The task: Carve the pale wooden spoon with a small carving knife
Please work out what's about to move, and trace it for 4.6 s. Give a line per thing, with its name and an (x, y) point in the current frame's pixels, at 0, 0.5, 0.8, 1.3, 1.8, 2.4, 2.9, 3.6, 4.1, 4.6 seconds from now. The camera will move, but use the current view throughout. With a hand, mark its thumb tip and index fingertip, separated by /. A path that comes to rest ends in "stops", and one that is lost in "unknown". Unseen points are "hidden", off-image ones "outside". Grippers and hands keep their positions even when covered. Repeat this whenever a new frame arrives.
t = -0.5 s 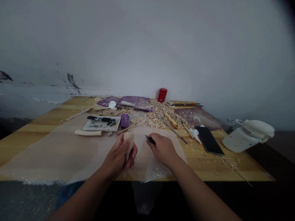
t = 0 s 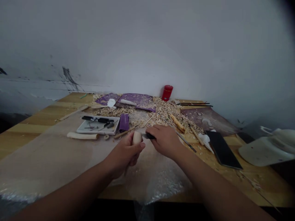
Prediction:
pale wooden spoon: (136, 141) (138, 136) (137, 139) (137, 139) (137, 139) (137, 140) (138, 141) (138, 146) (139, 150) (136, 142)
black and yellow carving knife: (150, 136) (148, 137) (146, 140) (152, 134) (146, 141) (147, 138) (155, 128) (145, 141) (162, 124) (147, 143)
right hand: (151, 138)/(148, 136) (146, 134)/(147, 135) (145, 134)/(147, 136) (152, 130)/(153, 131) (147, 137)/(148, 138) (150, 135)/(149, 135) (158, 126)/(157, 126) (145, 136)/(147, 138) (160, 125)/(160, 127) (147, 141)/(147, 141)

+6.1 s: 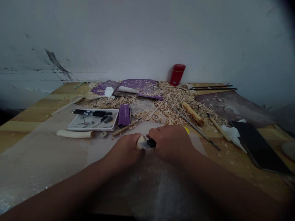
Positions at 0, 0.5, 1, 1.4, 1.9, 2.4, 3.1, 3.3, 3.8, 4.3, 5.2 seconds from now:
pale wooden spoon: (141, 144) (140, 142) (140, 140) (140, 140) (138, 139) (140, 143) (137, 142) (136, 141) (143, 162) (138, 145) (138, 146)
black and yellow carving knife: (152, 143) (152, 139) (153, 136) (153, 135) (158, 136) (153, 141) (158, 136) (152, 143) (159, 124) (157, 140) (151, 142)
left hand: (140, 148)/(141, 151) (137, 149)/(139, 150) (137, 148)/(139, 147) (137, 150)/(138, 150) (139, 144)/(137, 145) (138, 145)/(138, 147) (137, 146)/(135, 147) (138, 145)/(136, 146) (142, 166)/(140, 164) (144, 157)/(140, 155) (142, 155)/(140, 154)
right hand: (155, 140)/(156, 139) (156, 132)/(156, 133) (158, 130)/(157, 132) (163, 125)/(162, 127) (155, 133)/(156, 134) (153, 138)/(154, 139) (155, 135)/(154, 134) (152, 140)/(153, 140) (164, 124)/(164, 126) (153, 137)/(153, 137) (153, 138)/(151, 138)

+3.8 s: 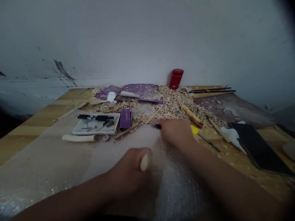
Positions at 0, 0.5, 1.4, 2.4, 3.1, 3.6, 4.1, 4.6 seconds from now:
pale wooden spoon: (145, 163) (140, 147) (140, 148) (141, 143) (142, 143) (143, 138) (143, 137) (146, 138)
black and yellow carving knife: (159, 126) (157, 141) (152, 144) (162, 129) (157, 137) (165, 131) (158, 137) (161, 135)
left hand: (144, 167)/(141, 165) (145, 158)/(142, 156) (143, 156)/(142, 155) (152, 146)/(149, 154) (152, 148)/(152, 148) (144, 133)/(149, 141) (148, 141)/(149, 140) (146, 147)/(147, 138)
right hand: (164, 127)/(164, 129) (154, 139)/(154, 139) (154, 140)/(152, 140) (161, 130)/(162, 130) (153, 141)/(152, 136) (156, 133)/(153, 130) (151, 140)/(146, 127) (155, 136)/(158, 137)

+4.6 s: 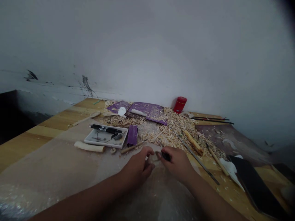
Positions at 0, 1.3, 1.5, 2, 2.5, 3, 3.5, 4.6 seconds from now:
pale wooden spoon: (153, 157) (146, 152) (142, 148) (120, 140) (138, 146) (146, 155) (144, 161) (142, 161)
black and yellow carving knife: (166, 157) (173, 143) (172, 145) (166, 147) (164, 150) (155, 160) (154, 164) (153, 165)
left hand: (152, 166)/(154, 157) (153, 154)/(152, 155) (150, 147)/(151, 144) (124, 131)/(123, 126) (148, 150)/(146, 151) (153, 158)/(148, 161) (152, 160)/(144, 166) (152, 163)/(144, 167)
right hand: (160, 156)/(163, 158) (168, 143)/(166, 143) (167, 145)/(165, 140) (162, 151)/(160, 143) (159, 155)/(160, 151) (151, 165)/(157, 163) (149, 169)/(158, 165) (150, 170)/(156, 167)

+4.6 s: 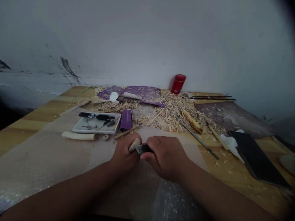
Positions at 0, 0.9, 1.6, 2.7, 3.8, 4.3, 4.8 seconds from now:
pale wooden spoon: (134, 145) (130, 145) (133, 147) (134, 144) (140, 168) (77, 142) outside
black and yellow carving knife: (146, 149) (151, 137) (144, 151) (147, 143) (165, 133) (174, 132) (201, 142)
left hand: (145, 146)/(137, 151) (142, 143)/(134, 151) (146, 148)/(134, 153) (145, 149)/(135, 156) (144, 179)/(139, 177) (90, 148)/(96, 150) (17, 114)/(18, 120)
right hand: (141, 154)/(150, 150) (149, 140)/(157, 141) (139, 159)/(148, 151) (149, 140)/(159, 138) (160, 137)/(161, 139) (168, 134)/(168, 134) (189, 134)/(190, 134)

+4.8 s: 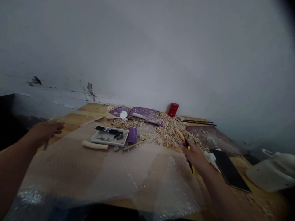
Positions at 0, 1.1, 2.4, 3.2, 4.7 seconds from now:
pale wooden spoon: (49, 132) (148, 140) (147, 146) (147, 146) (149, 148)
black and yellow carving knife: (189, 152) (156, 141) (157, 147) (158, 147) (157, 150)
left hand: (68, 122)/(65, 127) (155, 141)/(153, 142) (154, 150)/(152, 150) (154, 150)/(151, 150) (156, 153)/(153, 151)
right hand: (181, 146)/(182, 147) (158, 143)/(158, 141) (157, 144)/(159, 147) (157, 145)/(158, 146) (157, 148)/(157, 148)

